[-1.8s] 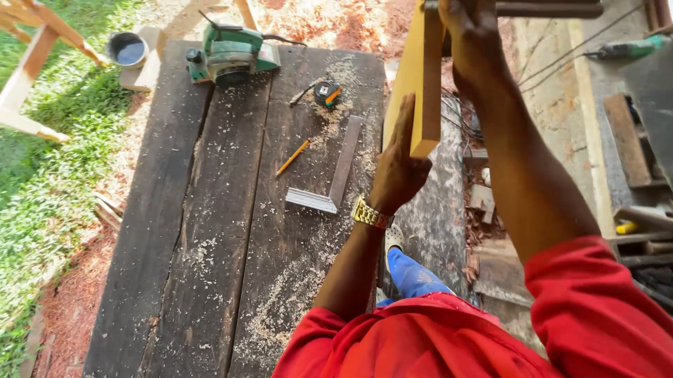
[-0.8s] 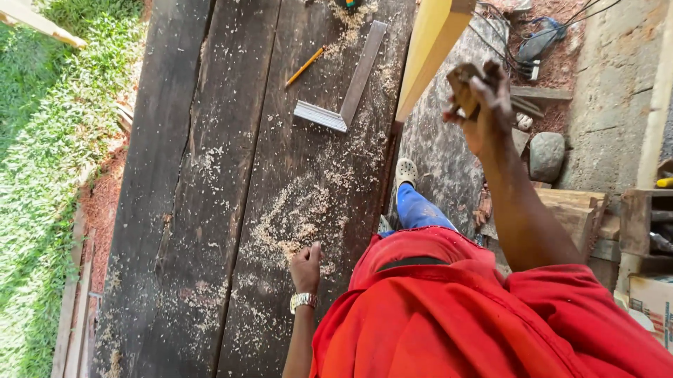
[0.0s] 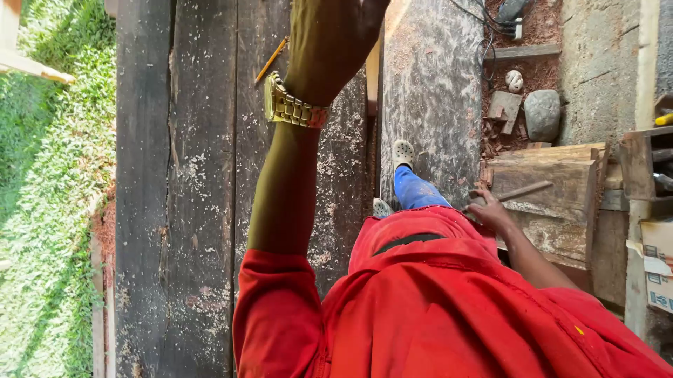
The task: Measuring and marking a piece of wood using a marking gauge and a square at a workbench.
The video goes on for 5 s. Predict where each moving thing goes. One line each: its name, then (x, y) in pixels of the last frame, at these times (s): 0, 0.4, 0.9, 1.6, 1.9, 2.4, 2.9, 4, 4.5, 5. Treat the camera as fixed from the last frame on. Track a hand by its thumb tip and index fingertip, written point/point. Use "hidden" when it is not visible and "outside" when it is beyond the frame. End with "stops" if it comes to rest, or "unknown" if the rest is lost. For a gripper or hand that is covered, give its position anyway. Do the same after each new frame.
yellowish wooden board: (372, 68) (365, 52) (371, 14) (400, 158) (411, 217) (371, 262) (363, 246) (398, 191) (356, 201) (361, 205)
wooden marking gauge: (494, 197) (487, 180) (498, 138) (447, 108) (437, 115) (436, 104) (401, 70) (355, 39) (312, 45) (346, 72)
left hand: outside outside outside (404, 254)/(373, 262) (434, 309)/(407, 337) (375, 370)/outside outside/(352, 355) (390, 349)/(381, 337) (392, 356)/(379, 345) (379, 328)/(379, 338)
right hand: (469, 210)/(472, 193) (461, 189)/(467, 173) (469, 151)/(473, 137) (445, 114)/(441, 103) (437, 116)/(432, 110) (437, 109)/(440, 95) (401, 71)/(420, 69) (362, 25)/(357, 41) (325, 36)/(315, 48) (351, 67)/(346, 73)

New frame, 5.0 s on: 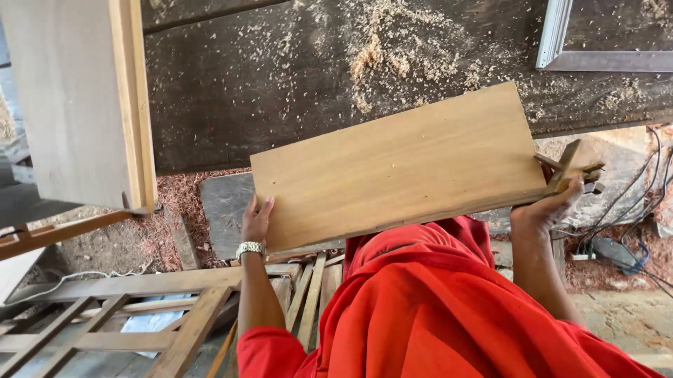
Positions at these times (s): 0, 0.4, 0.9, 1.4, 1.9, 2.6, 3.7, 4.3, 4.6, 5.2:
yellowish wooden board: (397, 168) (387, 153) (349, 104) (337, 91) (325, 67) outside outside stops
wooden marking gauge: (573, 168) (563, 161) (516, 132) (500, 141) (497, 87) outside outside outside outside hidden
orange pencil: outside outside outside outside outside outside outside outside outside (486, 31)
left hand: (271, 198)/(256, 191) (261, 182)/(247, 177) (230, 124)/(215, 117) (225, 100)/(211, 93) (216, 91)/(203, 87) outside (244, 87)/(242, 78) (288, 148)/(286, 157) (287, 186)/(287, 191) (300, 181)/(301, 179)
right hand: (583, 180)/(569, 164) (566, 172)/(558, 160) (506, 130)/(520, 139) (484, 131)/(509, 152) (473, 82)/(508, 89) outside outside (512, 91)/(513, 91) (541, 51)/(557, 38) (495, 41)/(490, 39)

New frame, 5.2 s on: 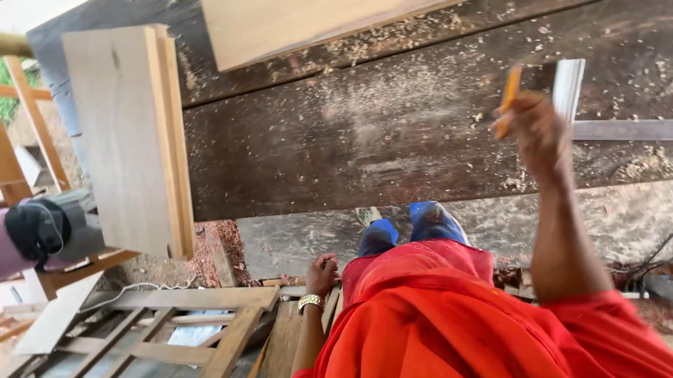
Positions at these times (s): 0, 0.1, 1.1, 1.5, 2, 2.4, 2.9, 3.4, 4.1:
orange pencil: (508, 100) (464, 144) (461, 377) outside outside outside outside outside hidden
left hand: (334, 256)/(335, 253) (333, 258)/(334, 256) (347, 253)/(350, 247) (369, 259)/(371, 254) (442, 270)/(443, 265) (428, 267)/(428, 261) (425, 280)/(426, 275) (415, 281)/(415, 274) (330, 288)/(329, 279)
right hand: (523, 105)/(516, 102) (476, 151)/(466, 147) (442, 368)/(444, 362) outside outside outside outside outside (480, 297)/(478, 292)

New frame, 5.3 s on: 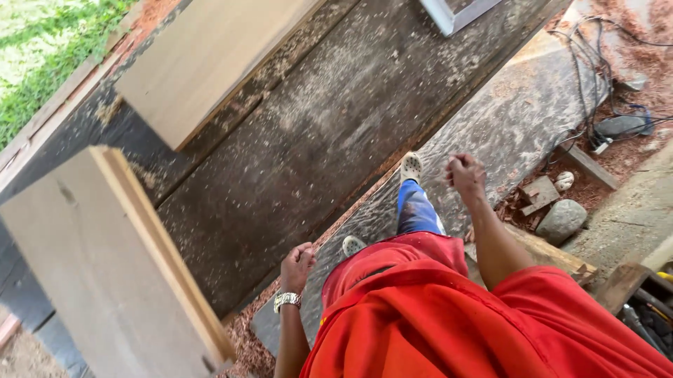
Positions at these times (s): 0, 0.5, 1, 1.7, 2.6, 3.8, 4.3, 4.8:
black, green and orange tape measure: hidden outside outside (370, 97) (309, 180) (341, 212) (396, 192) (478, 123)
metal try square: (463, 15) (463, 15) (463, 15) (463, 15) (337, 11) (372, 6) outside outside
left hand: (309, 249)/(311, 245) (388, 134)/(383, 146) (400, 114)/(397, 117) (363, 116)/(364, 111) (317, 186)/(319, 185) (346, 215)/(350, 220) (388, 198)/(385, 207) (455, 141)/(452, 151)
right hand: (452, 157)/(449, 158) outside outside (396, 65)/(384, 40) (368, 9)/outside (407, 17)/(404, 22) outside outside

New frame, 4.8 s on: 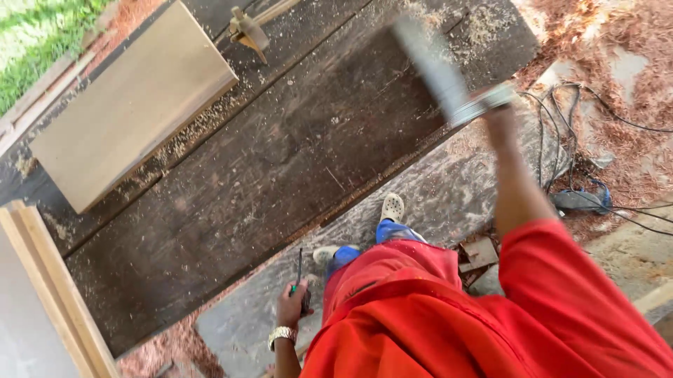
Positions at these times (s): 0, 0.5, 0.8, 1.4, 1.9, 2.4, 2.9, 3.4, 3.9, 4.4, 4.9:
black, green and orange tape measure: (301, 297) (327, 277) (318, 265) (314, 174) (313, 57) outside outside outside outside hidden hidden
metal try square: (450, 89) (362, 113) (419, 51) outside outside outside outside outside hidden hidden hidden
left hand: (305, 281)/(307, 284) (326, 268)/(325, 273) (324, 267)/(324, 271) (321, 201)/(325, 205) (312, 123)/(316, 124) (334, 46)/(328, 50) outside (346, 58)/(338, 51) (339, 156)/(346, 162) (280, 217)/(290, 221) (189, 199)/(199, 198)
right hand: (477, 95)/(475, 94) (395, 104)/(382, 114) (433, 87)/(431, 84) (394, 55)/(393, 51) outside outside outside outside (347, 29)/(345, 17) (315, 69)/(323, 24) (320, 70)/(327, 23)

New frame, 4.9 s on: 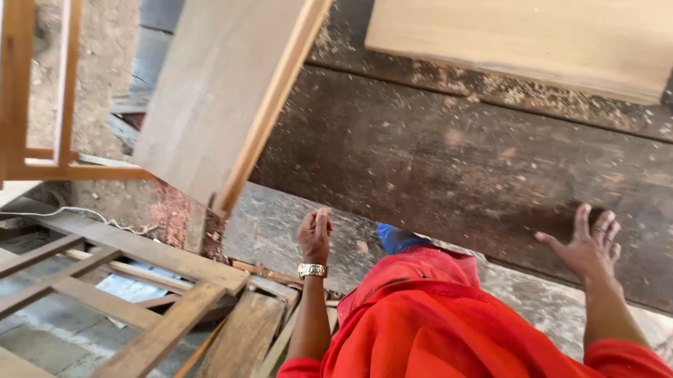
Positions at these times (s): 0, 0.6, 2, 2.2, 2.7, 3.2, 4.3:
stack of pale wooden boards: (226, 89) (226, 89) (261, 107) (263, 114) (264, 135) (297, 123) (294, 77)
left hand: (324, 209)/(330, 211) (160, 197)/(175, 190) (215, 151)/(208, 160) (213, 158)/(206, 166) (216, 174)/(197, 169) (245, 161)/(224, 148) (226, 231)/(242, 234)
right hand: (535, 233)/(585, 202) (345, 118)/(359, 117) (289, 138)/(314, 118) (295, 149)/(314, 139) (300, 149)/(322, 150) (340, 147)/(361, 160) (331, 127)/(338, 129)

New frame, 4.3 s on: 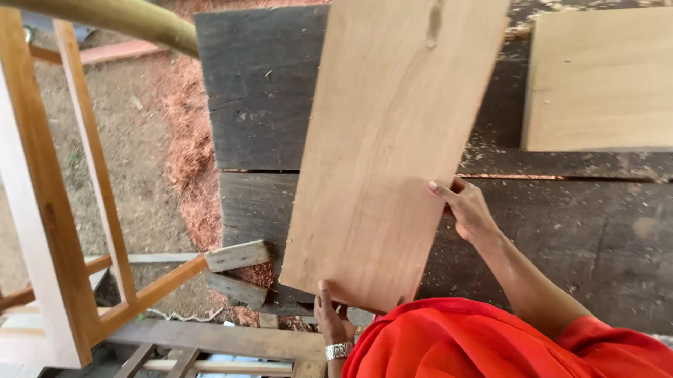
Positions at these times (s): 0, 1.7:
stack of pale wooden boards: (391, 136) (386, 42)
left hand: (317, 287)/(326, 284) (254, 69)/(207, 65)
right hand: (433, 187)/(433, 183) outside

